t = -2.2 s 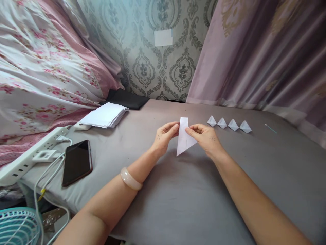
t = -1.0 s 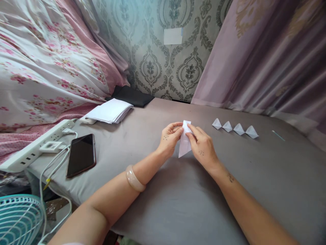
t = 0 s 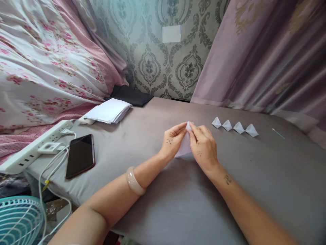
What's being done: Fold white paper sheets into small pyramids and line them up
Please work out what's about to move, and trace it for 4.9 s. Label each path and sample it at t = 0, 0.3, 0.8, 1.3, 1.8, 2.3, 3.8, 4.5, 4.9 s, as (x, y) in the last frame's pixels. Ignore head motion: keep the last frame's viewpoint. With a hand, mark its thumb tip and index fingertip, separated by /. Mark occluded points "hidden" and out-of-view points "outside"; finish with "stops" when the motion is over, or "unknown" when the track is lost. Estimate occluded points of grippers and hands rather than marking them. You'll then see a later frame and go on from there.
white folded paper sheet: (185, 142) (185, 142) (187, 143) (191, 141) (191, 140) (186, 141) (183, 143) stops
left hand: (189, 130)/(189, 124) (189, 131)/(189, 124) (190, 132)/(191, 125) (190, 133)/(194, 126) (193, 131)/(194, 127) (190, 124)/(190, 126) (184, 123)/(182, 125) stops
right hand: (191, 130)/(187, 122) (191, 130)/(187, 123) (192, 129)/(190, 125) (195, 127)/(191, 129) (194, 126)/(191, 127) (190, 129)/(186, 127) (182, 134)/(181, 135) (181, 138)/(181, 138) (186, 132)/(186, 131)

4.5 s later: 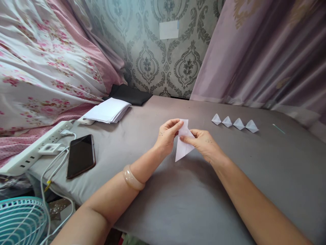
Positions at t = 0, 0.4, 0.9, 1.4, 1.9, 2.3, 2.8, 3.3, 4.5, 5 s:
white folded paper sheet: (183, 142) (182, 140) (184, 141) (185, 140) (183, 140) (180, 140) (181, 141) (181, 142) (189, 141) (187, 149)
left hand: (184, 121)/(181, 123) (183, 122)/(181, 122) (186, 122)/(184, 123) (186, 123)/(184, 124) (185, 122)/(184, 124) (184, 122)/(182, 123) (184, 123)/(184, 122) (187, 123)/(186, 122) (190, 124)/(187, 125) (188, 129)/(184, 132)
right hand: (180, 136)/(180, 136) (185, 130)/(185, 128) (186, 127)/(187, 130) (186, 127)/(186, 122) (185, 128)/(184, 120) (185, 129)/(181, 121) (188, 131)/(182, 119) (189, 135)/(180, 121) (188, 125)/(186, 128) (184, 133)/(184, 134)

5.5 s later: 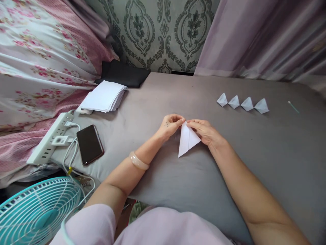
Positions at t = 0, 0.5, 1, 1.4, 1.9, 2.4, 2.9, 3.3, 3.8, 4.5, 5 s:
white folded paper sheet: (187, 139) (187, 136) (193, 129) (191, 128) (182, 121) (182, 124) (181, 126) stops
left hand: (187, 119)/(185, 122) (184, 117)/(184, 117) (192, 123)/(193, 124) (194, 132)/(194, 128) (179, 121)/(182, 119) (179, 124)/(180, 118) (173, 125)/(179, 123) (173, 126)/(178, 126) (168, 126)/(177, 126) (174, 125)/(172, 123) (170, 124)/(172, 123)
right hand: (186, 125)/(185, 123) (188, 123)/(188, 123) (197, 117)/(196, 117) (193, 116)/(193, 116) (183, 123)/(185, 113) (189, 126)/(187, 118) (190, 127)/(182, 121) (191, 128)/(182, 121) (184, 123)/(179, 117) (182, 125)/(180, 119) (180, 130)/(180, 119)

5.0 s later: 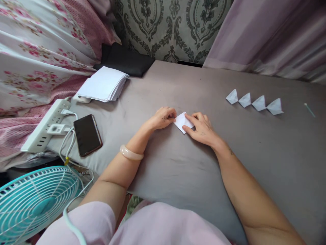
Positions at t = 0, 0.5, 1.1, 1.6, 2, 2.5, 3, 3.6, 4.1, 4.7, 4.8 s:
white folded paper sheet: (183, 122) (182, 122) (187, 123) (187, 123) (187, 123) (186, 125) (186, 126) (178, 116) (184, 127) (186, 122) (188, 121)
left hand: (174, 120)/(175, 119) (175, 114)/(179, 113) (185, 122)/(186, 123) (187, 124)/(188, 121) (184, 124)/(186, 118) (186, 121)/(183, 119) (189, 123)/(185, 115) (180, 110)/(178, 111) (186, 117)/(185, 121) (184, 117)/(183, 120) (184, 119)/(181, 121)
right hand: (184, 127)/(185, 115) (183, 127)/(184, 114) (195, 120)/(193, 121) (196, 124)/(190, 123) (194, 124)/(192, 122) (194, 123)/(194, 119) (196, 118)/(195, 120) (188, 123)/(188, 120) (192, 120)/(192, 123) (195, 120)/(194, 121) (196, 119)/(196, 120)

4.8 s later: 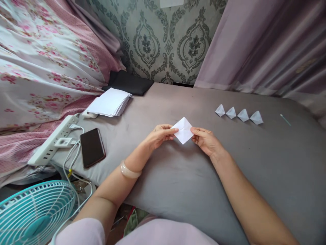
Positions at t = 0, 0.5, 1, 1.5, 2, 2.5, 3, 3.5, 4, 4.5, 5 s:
left hand: (179, 129)/(177, 131) (180, 130)/(179, 131) (172, 138)/(183, 133) (176, 137)/(180, 133) (180, 138)/(179, 134) (175, 132)/(176, 134) stops
right hand: (190, 129)/(190, 130) (191, 132)/(189, 131) (196, 137)/(186, 135) (200, 140)/(189, 133) (192, 143)/(189, 136) (193, 137)/(192, 138) (193, 134)/(193, 137) (193, 133)/(193, 137) (193, 133)/(193, 137) (195, 133)/(195, 138) (193, 134)/(196, 138)

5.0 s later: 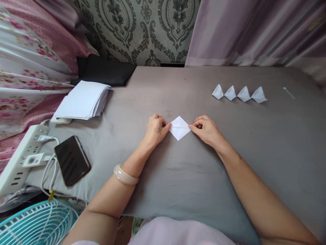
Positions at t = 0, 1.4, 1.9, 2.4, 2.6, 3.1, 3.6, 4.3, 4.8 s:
white folded paper sheet: (179, 128) (175, 128) (177, 128) (178, 129) (178, 128) (177, 127) (179, 128) (176, 121) (175, 119)
left hand: (169, 125)/(167, 127) (164, 125)/(165, 128) (167, 125)/(166, 125) (168, 126)/(174, 127) (171, 132)/(175, 130) (174, 135)/(180, 128) (170, 135)/(174, 137) (165, 115)/(164, 113) (176, 126)/(175, 121)
right hand: (190, 126)/(193, 130) (181, 129)/(175, 125) (182, 125)/(178, 124) (178, 126)/(181, 119) (181, 127)/(178, 122) (181, 127)/(174, 121) (182, 126)/(181, 119) (179, 121)/(181, 115) (176, 126)/(175, 119)

